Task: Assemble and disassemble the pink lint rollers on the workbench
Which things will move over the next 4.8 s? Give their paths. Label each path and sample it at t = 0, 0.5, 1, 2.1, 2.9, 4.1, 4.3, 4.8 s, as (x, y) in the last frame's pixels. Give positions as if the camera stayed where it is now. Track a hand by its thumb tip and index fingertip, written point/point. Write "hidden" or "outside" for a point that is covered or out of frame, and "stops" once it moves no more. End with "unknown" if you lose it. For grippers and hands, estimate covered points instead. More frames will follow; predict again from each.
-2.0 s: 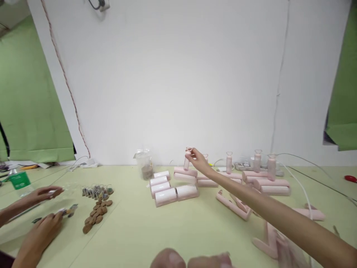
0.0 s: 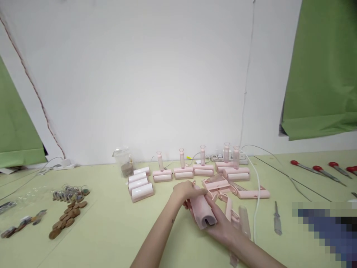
white lint roll with pink end caps: (202, 211) (198, 210) (207, 215) (203, 217) (200, 232) (191, 212) (195, 205) (173, 201)
translucent pink roller cover: (201, 208) (194, 205) (193, 203) hidden (177, 202) stops
left hand: (207, 191)/(197, 196) (198, 186)/(192, 195) (194, 182)/(192, 192) (189, 206)/(190, 200) (188, 208)/(193, 201) (193, 228)/(184, 201) (184, 203)/(177, 184) (170, 182)/(177, 192)
right hand: (204, 192)/(194, 195) (200, 193)/(191, 200) (200, 195)/(197, 198) (195, 200)/(191, 194) (189, 211)/(188, 224) (194, 211)/(194, 189) (193, 223)/(195, 179) (196, 191)/(192, 185)

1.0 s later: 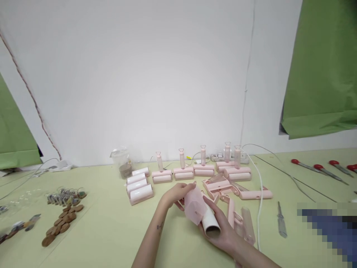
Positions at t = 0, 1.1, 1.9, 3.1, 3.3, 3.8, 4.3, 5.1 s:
white lint roll with pink end caps: (209, 219) (206, 222) (203, 239) (193, 217) (197, 210) (174, 205) (173, 205) (187, 216)
translucent pink roller cover: (194, 206) hidden (178, 206) stops
pink plastic roller frame: (201, 194) (201, 194) (201, 194) (201, 194) (201, 193) (201, 192) (210, 194) (198, 214)
left hand: (195, 184)/(193, 194) (190, 210)/(191, 203) (189, 212)/(195, 204) (195, 234)/(185, 205) (186, 207)/(178, 186) (170, 184)/(177, 195) (169, 185)/(173, 192) (181, 193)/(185, 191)
right hand: (201, 197)/(198, 200) (197, 203)/(191, 197) (191, 215)/(189, 229) (195, 216)/(194, 191) (195, 229)/(196, 181) (196, 193)/(193, 187) (207, 183)/(205, 186) (192, 197)/(191, 203)

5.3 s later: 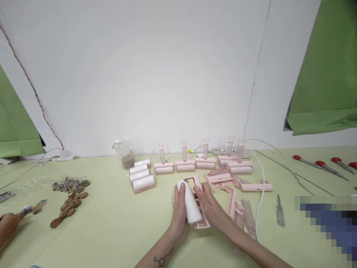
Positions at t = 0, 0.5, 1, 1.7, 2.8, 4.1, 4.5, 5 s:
white lint roll with pink end caps: (190, 203) (191, 205) (204, 222) (191, 192) (196, 220) (197, 222) stops
translucent pink roller cover: (182, 195) (182, 195) (182, 195) (182, 195) (195, 224) (196, 226) stops
pink plastic roller frame: (201, 202) (202, 199) (213, 226) (199, 188) (196, 209) (196, 210) (196, 209) (196, 213)
translucent pink roller handle: (237, 234) (237, 234) (237, 234) (237, 234) (237, 234) (238, 212) (202, 200) (193, 205)
left hand: (184, 183)/(188, 181) (209, 221)/(195, 184) (210, 248)/(208, 215) (186, 218)/(171, 175) (186, 232)/(184, 205) (187, 230)/(184, 206) (187, 232)/(184, 206) (187, 232)/(184, 209)
right hand: (196, 187)/(197, 194) (204, 202)/(197, 195) (219, 230)/(214, 227) (195, 185)/(189, 176) (210, 177)/(209, 174) (230, 214)/(223, 212) (203, 206)/(198, 202) (185, 218)/(191, 210)

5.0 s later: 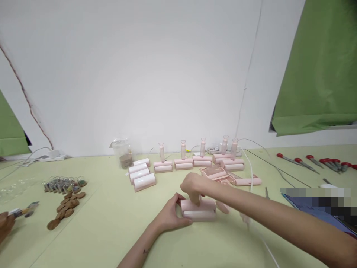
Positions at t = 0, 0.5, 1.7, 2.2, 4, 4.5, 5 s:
white lint roll with pink end caps: (199, 214) (200, 216) (203, 216) (204, 215) (187, 189) (184, 190) (186, 179)
translucent pink roller cover: (199, 219) (199, 220) (203, 220) (204, 219) (187, 191) (184, 192) (186, 182)
pink plastic roller frame: (198, 205) (198, 206) (203, 206) (204, 206) (187, 183) (184, 184) (186, 174)
translucent pink roller handle: (196, 198) (197, 191) (199, 192) (200, 191) (181, 172) (181, 173) (184, 164)
pink heart-shaped handle cap: hidden hidden (200, 174) (198, 172) (181, 161) (181, 161) (183, 152)
left hand: (190, 223)/(186, 203) (189, 203)/(176, 175) (212, 189)/(204, 184) (191, 180)/(204, 186) (189, 164)/(184, 174) (181, 199)/(175, 179) (177, 186)/(179, 175)
right hand: (189, 211)/(194, 203) (189, 169)/(188, 168) (197, 181)/(200, 180) (189, 178)/(186, 179) (185, 148)/(183, 146) unknown

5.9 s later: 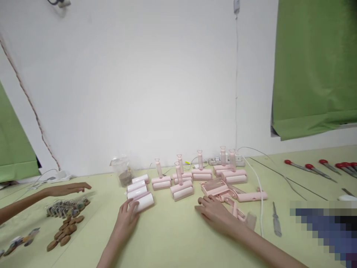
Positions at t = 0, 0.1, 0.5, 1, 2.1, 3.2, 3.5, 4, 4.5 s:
white lint roll with pink end caps: (143, 203) (144, 205) (185, 217) (210, 231) (212, 241) (192, 209) (193, 209) (196, 205) (186, 210)
translucent pink roller cover: (144, 208) (145, 209) (184, 216) (190, 212) (169, 230) stops
left hand: (136, 213)/(139, 205) (138, 214)/(138, 205) (176, 193)/(173, 187) (187, 186)/(190, 189) (196, 207)/(203, 204) (183, 203)/(187, 192) (197, 217)/(198, 201) (188, 190)/(186, 187) (183, 195)/(188, 199)
right hand: (203, 210)/(199, 216) (203, 212)/(195, 211) (200, 203)/(188, 205) (203, 203)/(196, 214) (199, 215)/(198, 224) (207, 196)/(197, 201) (206, 200)/(198, 197) (197, 222)/(193, 180) (204, 184)/(203, 183)

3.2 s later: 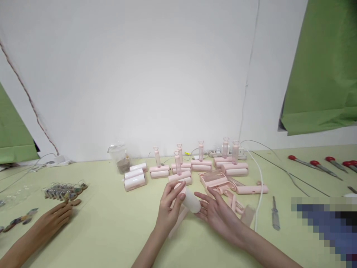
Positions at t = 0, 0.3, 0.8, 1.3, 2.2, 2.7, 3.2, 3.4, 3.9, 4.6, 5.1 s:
white lint roll with pink end caps: (190, 199) (191, 200) (194, 196) (183, 200) (192, 205) (196, 212) (218, 227) (220, 230) (222, 234) (192, 200) (175, 213)
pink plastic roller frame: (216, 182) (216, 182) (216, 182) (210, 180) (203, 207) (206, 215) (228, 232) (231, 237) (233, 239) (194, 192) (171, 204)
left hand: (181, 194)/(185, 183) (194, 208)/(197, 193) (187, 181)/(185, 177) (180, 185)/(185, 189) (185, 190)/(184, 185) (200, 201)/(189, 189) (232, 260)/(219, 207) (238, 266)/(224, 211) (239, 267)/(226, 216) (173, 226)/(166, 193) (170, 222)/(164, 191)
right hand: (206, 187)/(195, 192) (205, 192)/(196, 188) (194, 213)/(193, 171) (203, 175)/(202, 174) (199, 191)/(194, 185) (202, 196)/(198, 181) (236, 234)/(230, 229) (234, 237)/(231, 233) (243, 234)/(241, 237) (191, 193)/(187, 180) (164, 208)/(162, 201)

